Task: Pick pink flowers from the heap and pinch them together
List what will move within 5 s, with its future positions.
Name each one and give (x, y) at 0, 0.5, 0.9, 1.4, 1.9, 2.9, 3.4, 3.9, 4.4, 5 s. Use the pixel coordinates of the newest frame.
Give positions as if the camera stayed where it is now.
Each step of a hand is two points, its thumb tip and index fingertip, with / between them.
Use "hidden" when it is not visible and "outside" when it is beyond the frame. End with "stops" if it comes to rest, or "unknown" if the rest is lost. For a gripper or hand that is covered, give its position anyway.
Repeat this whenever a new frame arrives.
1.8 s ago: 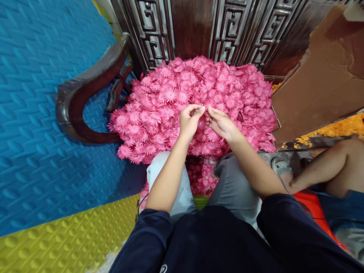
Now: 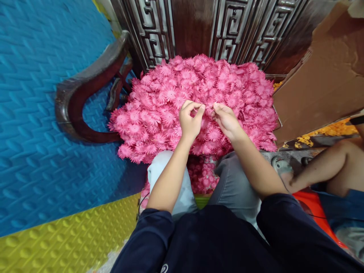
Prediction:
pink fabric flower: (210, 108) (239, 95) hidden hidden hidden hidden hidden hidden hidden hidden
small stack of pink fabric flowers: hidden hidden hidden (248, 118) (244, 115) (211, 111) (213, 112) (214, 112) stops
left hand: (204, 105)/(204, 111) (164, 94)/(165, 95) (176, 98)/(176, 96) (191, 107)/(191, 105) (191, 108)/(193, 107) (208, 111)/(210, 109) (211, 112)/(212, 113) (211, 111)/(210, 115) (214, 112)/(212, 112) (216, 112)/(214, 113)
right hand: (210, 103)/(212, 109) (247, 91)/(239, 91) (211, 106)/(210, 102) (246, 118)/(246, 116) (244, 113)/(243, 114) (212, 109)/(210, 110) (214, 111)/(213, 112) (216, 112)/(214, 114) (216, 109)/(216, 111) (216, 113)/(215, 112)

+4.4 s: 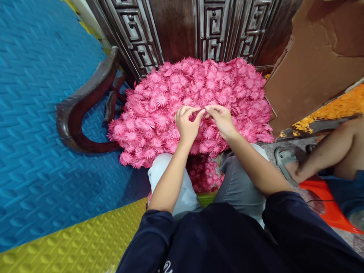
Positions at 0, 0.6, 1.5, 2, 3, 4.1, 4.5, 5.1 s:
small stack of pink fabric flowers: (205, 110) (205, 111) (204, 110) (206, 110) (200, 113) (209, 117) (207, 117) (214, 112)
left hand: (203, 110)/(201, 111) (205, 110)/(203, 112) (200, 111)/(201, 109) (205, 111)/(204, 111) (177, 108)/(178, 111) (204, 114)/(202, 115) (202, 114)/(201, 116) (198, 110)/(191, 102)
right hand: (204, 108)/(205, 110) (205, 111)/(205, 111) (207, 108)/(206, 108) (210, 108)/(209, 110) (201, 111)/(203, 113) (210, 115)/(213, 116) (207, 117)/(209, 116) (215, 112)/(220, 113)

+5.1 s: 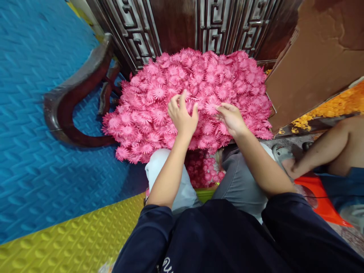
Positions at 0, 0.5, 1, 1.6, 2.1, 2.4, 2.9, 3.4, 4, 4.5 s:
small stack of pink fabric flowers: (213, 107) (209, 106) (209, 108) (209, 109) (209, 108) (210, 108) (212, 106) (223, 98) (210, 107) (205, 108)
pink fabric flower: hidden hidden hidden hidden hidden hidden (206, 105) (160, 96) hidden hidden
left hand: (197, 104)/(189, 96) (206, 108)/(206, 109) (207, 108)/(206, 111) (207, 109)/(204, 115) (207, 107)/(202, 115) (208, 107)/(203, 115) (207, 106)/(204, 112) (159, 96)/(164, 101) (208, 107)/(206, 110) (203, 108)/(204, 110)
right hand: (214, 106)/(219, 108) (210, 108)/(213, 107) (209, 107)/(211, 109) (208, 109)/(208, 109) (208, 105)/(209, 109) (210, 104)/(211, 108) (211, 102)/(215, 108) (225, 98)/(225, 102) (208, 106)/(211, 108) (207, 109)/(207, 108)

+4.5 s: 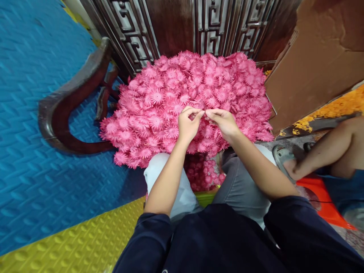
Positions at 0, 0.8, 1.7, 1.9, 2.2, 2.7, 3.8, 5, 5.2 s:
small stack of pink fabric flowers: (205, 111) (212, 108) (206, 111) (206, 111) (210, 108) (209, 108) (218, 105) (208, 110) (209, 109)
left hand: (203, 112)/(204, 114) (163, 97)/(169, 105) (206, 112)/(205, 113) (205, 112)/(204, 114) (200, 106)/(198, 112) (199, 108)/(195, 109) (180, 100)/(182, 105) (205, 110)/(206, 113) (205, 109)/(206, 111)
right hand: (206, 113)/(206, 112) (213, 107)/(213, 109) (206, 112)/(208, 113) (207, 110)/(209, 112) (211, 108)/(214, 110) (211, 107)/(214, 109) (220, 105)/(220, 106) (210, 107)/(212, 111) (210, 107)/(212, 110)

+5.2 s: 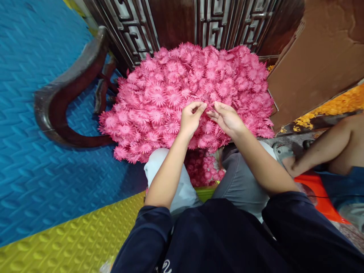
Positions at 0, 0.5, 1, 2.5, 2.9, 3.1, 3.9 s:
small stack of pink fabric flowers: (210, 104) (210, 103) (221, 98) (212, 103) (209, 108) (208, 108) (218, 99)
right hand: (211, 102)/(213, 105) (211, 101)/(213, 105) (224, 97)/(224, 100) (215, 101)/(216, 103) (209, 108)/(210, 108) (209, 108)/(209, 108) (220, 97)/(221, 101)

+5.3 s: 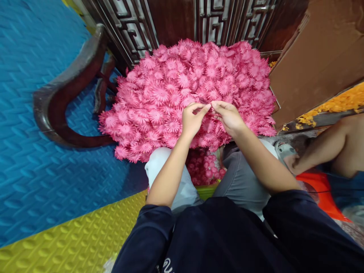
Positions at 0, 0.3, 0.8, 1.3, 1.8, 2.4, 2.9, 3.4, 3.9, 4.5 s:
small stack of pink fabric flowers: (210, 104) (210, 105) (225, 98) (211, 103) (209, 104) (213, 102) (209, 104) (208, 107) (216, 97) (209, 105)
pink fabric flower: hidden (208, 105) (188, 91) hidden hidden hidden hidden hidden hidden hidden
left hand: (209, 105)/(210, 109) (209, 106)/(208, 110) (186, 94)/(186, 102) (208, 104)/(205, 105) (207, 104)/(206, 106) (202, 98)/(201, 103) (202, 102)/(201, 103) (208, 107)/(206, 109) (181, 93)/(179, 98) (208, 106)/(207, 109)
right hand: (209, 103)/(211, 105) (208, 106)/(209, 106) (225, 95)/(227, 100) (210, 102)/(211, 103) (208, 104)/(209, 105) (217, 101)/(218, 103) (210, 102)/(212, 104) (207, 105)/(208, 107) (219, 96)/(220, 98) (207, 105)/(208, 105)

